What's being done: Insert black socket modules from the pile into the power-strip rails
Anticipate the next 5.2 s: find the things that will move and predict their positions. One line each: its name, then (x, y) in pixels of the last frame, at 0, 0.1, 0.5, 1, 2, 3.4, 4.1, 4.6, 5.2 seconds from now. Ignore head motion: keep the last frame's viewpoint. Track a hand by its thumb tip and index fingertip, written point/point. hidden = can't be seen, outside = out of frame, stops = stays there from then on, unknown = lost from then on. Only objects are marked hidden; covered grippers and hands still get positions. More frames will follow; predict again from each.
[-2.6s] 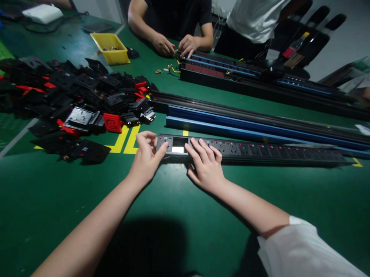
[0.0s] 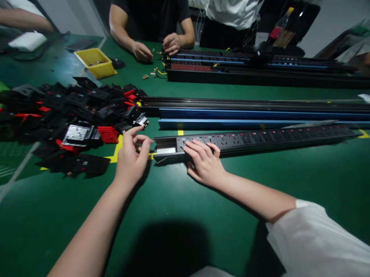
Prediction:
black socket module: (95, 165) (95, 165) (95, 165) (95, 165) (115, 165) (141, 143) (138, 144) (141, 149) (146, 148)
left hand: (149, 142)/(143, 128) (139, 137)/(134, 125) unknown

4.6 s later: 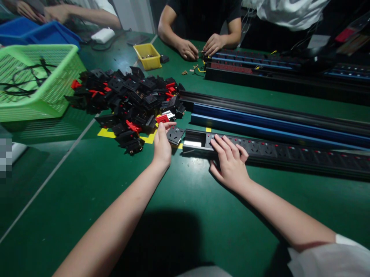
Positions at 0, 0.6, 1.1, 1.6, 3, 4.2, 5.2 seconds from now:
black socket module: (175, 136) (179, 136) (186, 138) (188, 139) (199, 140) (209, 141) (210, 141)
left hand: (160, 122)/(174, 125) (167, 126)/(177, 127) (179, 130)/(178, 131) (189, 136)/(179, 139) (195, 139)/(193, 133) (197, 141)/(199, 143) (136, 118)/(131, 114)

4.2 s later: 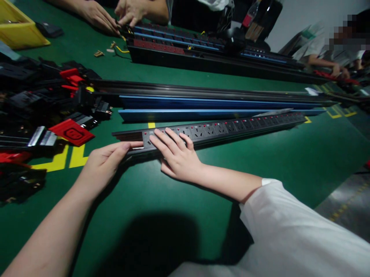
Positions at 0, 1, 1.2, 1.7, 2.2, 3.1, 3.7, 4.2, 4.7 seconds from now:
black socket module: hidden hidden hidden hidden (60, 143) (45, 124) (88, 137) (98, 148) (102, 147)
left hand: (133, 144)/(141, 144) (4, 137)/outside (20, 138)/(2, 132) (21, 133)/outside (79, 154)/(65, 134) (59, 124)/(37, 111) (85, 135)/(94, 127) (74, 135)/(101, 134) (83, 136)/(103, 132)

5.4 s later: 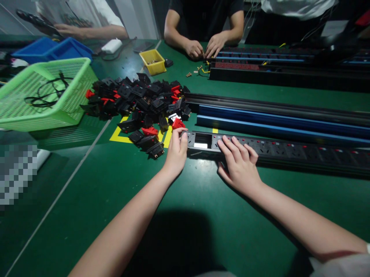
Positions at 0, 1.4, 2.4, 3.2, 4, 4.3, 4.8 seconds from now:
black socket module: (189, 139) (205, 141) (206, 141) stops
red socket module: (178, 124) (178, 124) (178, 124) (178, 124) (178, 124) (181, 126) (185, 132)
left hand: (185, 134)/(188, 131) (195, 139)/(190, 128) (197, 144)/(201, 136) (195, 142)/(194, 135) (184, 134)/(180, 123) (188, 137)/(181, 120) (187, 136)/(185, 127)

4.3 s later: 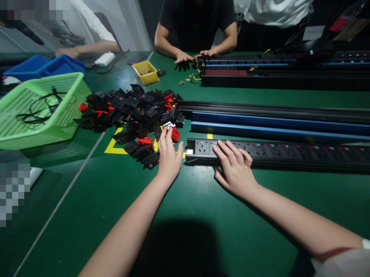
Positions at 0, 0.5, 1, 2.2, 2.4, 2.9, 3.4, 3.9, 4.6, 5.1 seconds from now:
black power-strip rail: (277, 155) (277, 155) (277, 155) (277, 155) (277, 155) (277, 155) (277, 155) (277, 155) (297, 156) (326, 163)
red socket module: (175, 135) (180, 139) (177, 143) (183, 146) (185, 146) (189, 146) stops
left hand: (183, 144)/(175, 128) (182, 143)/(180, 135) (172, 138)/(175, 133) (178, 140)/(180, 139) (180, 141)/(185, 138) (187, 144)/(187, 133) (194, 148)/(188, 130) (193, 147)/(189, 132) unknown

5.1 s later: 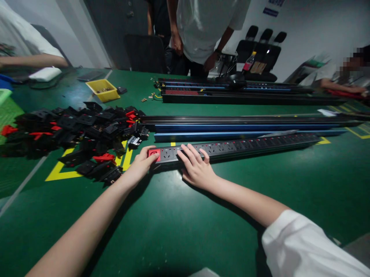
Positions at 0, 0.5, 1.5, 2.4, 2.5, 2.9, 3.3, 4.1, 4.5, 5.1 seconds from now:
black power-strip rail: (237, 148) (238, 147) (235, 144) (227, 143) (227, 143) (226, 144) (230, 145) (228, 143) stops
red socket module: (154, 155) hidden hidden hidden hidden (160, 141) stops
blue channel rail: (249, 132) (249, 132) (249, 132) (231, 128) (231, 127) (232, 128) (236, 118) (240, 139) (247, 158) (237, 172)
left hand: (158, 152)/(156, 147) (179, 162)/(169, 143) (177, 154)/(167, 139) (165, 135)/(167, 135) (163, 136)/(169, 135) (164, 135)/(169, 133) (167, 117)/(170, 115) (165, 157)/(175, 146) (141, 184)/(153, 174) (130, 191)/(140, 183)
right hand: (183, 169)/(178, 152) (201, 161)/(201, 140) (200, 155)/(201, 137) (200, 155)/(200, 136) (200, 155)/(200, 136) (200, 155)/(200, 136) (200, 155)/(201, 135) (283, 126)/(266, 123) (280, 150)/(267, 142) (253, 169)/(246, 162)

